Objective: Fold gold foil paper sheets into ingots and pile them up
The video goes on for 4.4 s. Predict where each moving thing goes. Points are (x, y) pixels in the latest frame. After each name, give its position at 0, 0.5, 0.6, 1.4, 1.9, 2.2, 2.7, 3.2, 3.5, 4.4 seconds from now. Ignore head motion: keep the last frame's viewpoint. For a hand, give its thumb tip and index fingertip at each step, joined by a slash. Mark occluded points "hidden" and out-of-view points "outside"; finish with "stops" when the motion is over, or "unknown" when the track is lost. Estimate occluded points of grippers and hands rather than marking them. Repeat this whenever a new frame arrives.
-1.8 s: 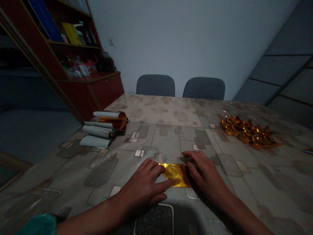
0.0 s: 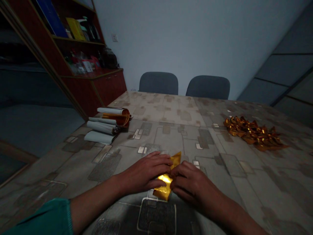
left hand: (169, 188)/(176, 173) (171, 198)/(174, 184) (169, 204)/(174, 188) (163, 182)/(166, 182) (158, 210)/(161, 191) (157, 186)/(154, 188) (150, 184)/(151, 186) (152, 181)/(152, 184) (151, 182)/(152, 184) (144, 185)/(163, 182)
right hand: (170, 188)/(167, 191) (175, 182)/(170, 182) (182, 170)/(175, 164) (179, 200)/(174, 188) (178, 185)/(175, 186) (178, 188)/(175, 191) (169, 183)/(171, 187) stops

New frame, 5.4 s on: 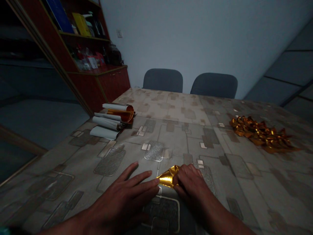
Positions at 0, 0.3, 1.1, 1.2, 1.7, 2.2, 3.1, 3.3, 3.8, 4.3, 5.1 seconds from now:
left hand: (140, 205)/(162, 191) (134, 185)/(148, 179) (153, 181)/(157, 178) (152, 181)/(156, 180) (154, 182)/(157, 181) (153, 178)/(154, 180) (156, 174)/(161, 174) (163, 186)/(164, 194) (159, 192)/(169, 191) (162, 200)/(176, 190) (161, 195)/(179, 189)
right hand: (176, 181)/(175, 185) (177, 181)/(175, 185) (172, 179)/(174, 185) (173, 179)/(174, 185) (174, 179)/(175, 188) (174, 181)/(175, 185) (175, 182)/(171, 176) (174, 181)/(171, 177) (175, 183)/(170, 172) (183, 175)/(181, 181) (183, 176)/(173, 171)

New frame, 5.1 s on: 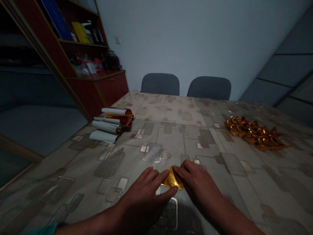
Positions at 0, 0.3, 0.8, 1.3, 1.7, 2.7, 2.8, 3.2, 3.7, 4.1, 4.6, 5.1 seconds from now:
gold foil paper sheet: (173, 179) (175, 178) (172, 178) (178, 173) (183, 196) (180, 189) (175, 181) (172, 180) (171, 179) (173, 180) (178, 178) (176, 174)
left hand: (160, 196)/(177, 189) (163, 199)/(178, 190) (165, 179)/(173, 164) (177, 162)/(176, 170) (178, 188)/(168, 198) (179, 179)/(173, 187) (175, 170)/(170, 178) (174, 164)/(169, 173) (173, 166)/(170, 173) (175, 168)/(170, 174) (176, 179)/(175, 159) (176, 176)/(175, 159)
right hand: (181, 176)/(172, 172) (181, 174)/(178, 168) (181, 176)/(182, 176) (178, 172)/(182, 171) (177, 176)/(179, 179) (190, 157)/(184, 160) (193, 159)/(191, 154) (180, 187)/(172, 185) (179, 186)/(171, 185) (186, 170)/(186, 167) (180, 170)/(183, 172) (180, 167)/(178, 164)

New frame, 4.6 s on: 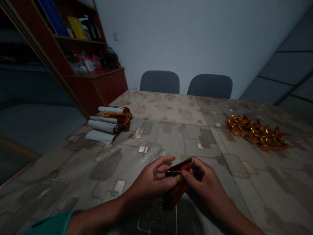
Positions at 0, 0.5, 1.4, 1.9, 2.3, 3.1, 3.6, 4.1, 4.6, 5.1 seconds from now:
gold foil paper sheet: (178, 180) (176, 176) (177, 172) (177, 179) (178, 180) (177, 181) (176, 181) (176, 175) (175, 181) (175, 178)
left hand: (176, 182)/(175, 160) (176, 179)/(175, 160) (171, 175)/(169, 176) (164, 170)/(168, 174) (164, 170)/(168, 175) (162, 172)/(168, 175) (160, 173)/(168, 177) (168, 180)/(172, 173) (167, 179)/(171, 180) (169, 184)/(171, 183)
right hand: (180, 171)/(183, 174) (181, 169)/(178, 166) (185, 173)/(185, 176) (184, 181)/(185, 186) (184, 182)/(185, 185) (184, 184)/(184, 189) (183, 193)/(182, 190) (189, 172)/(184, 170) (184, 176)/(178, 176) (182, 177)/(178, 179)

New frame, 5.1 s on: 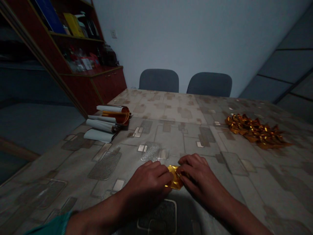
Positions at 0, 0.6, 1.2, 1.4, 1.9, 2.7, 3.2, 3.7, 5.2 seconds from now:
gold foil paper sheet: (174, 177) (174, 173) (176, 177) (174, 178) (173, 173) (175, 179) (174, 177) (174, 182) (173, 183)
left hand: (168, 182)/(170, 181) (166, 177)/(172, 179) (173, 181)/(171, 184) (168, 178)/(175, 169) (166, 170)/(166, 176) (161, 175)/(166, 178) (159, 182)/(166, 176) (161, 183)/(164, 188) (164, 184)/(166, 191)
right hand: (182, 176)/(177, 177) (177, 193)/(177, 181) (181, 173)/(178, 170) (183, 171)/(183, 174) (181, 174)/(183, 179) (183, 179)/(184, 187) (185, 176)/(184, 183) (181, 185)/(183, 189) (184, 178)/(182, 181)

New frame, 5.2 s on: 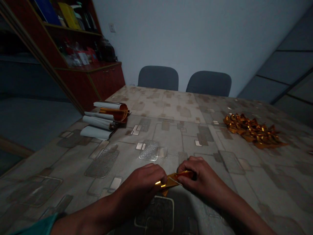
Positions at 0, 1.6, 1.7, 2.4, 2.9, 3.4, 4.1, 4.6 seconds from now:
gold foil paper sheet: (171, 181) (174, 179) (175, 181) (175, 179) (179, 181) (178, 177) stops
left hand: (162, 182)/(164, 189) (169, 183)/(177, 182) (168, 186)/(177, 185) (168, 185)/(174, 183) (172, 184)/(177, 185) (171, 188)/(178, 185) (169, 202)/(183, 182) (169, 203)/(181, 183)
right hand: (181, 176)/(179, 179) (181, 176)/(184, 180) (183, 178)/(185, 182) (182, 175)/(186, 180) (186, 178)/(190, 184) (186, 176)/(187, 182) (186, 173)/(187, 178) (185, 176)/(187, 180)

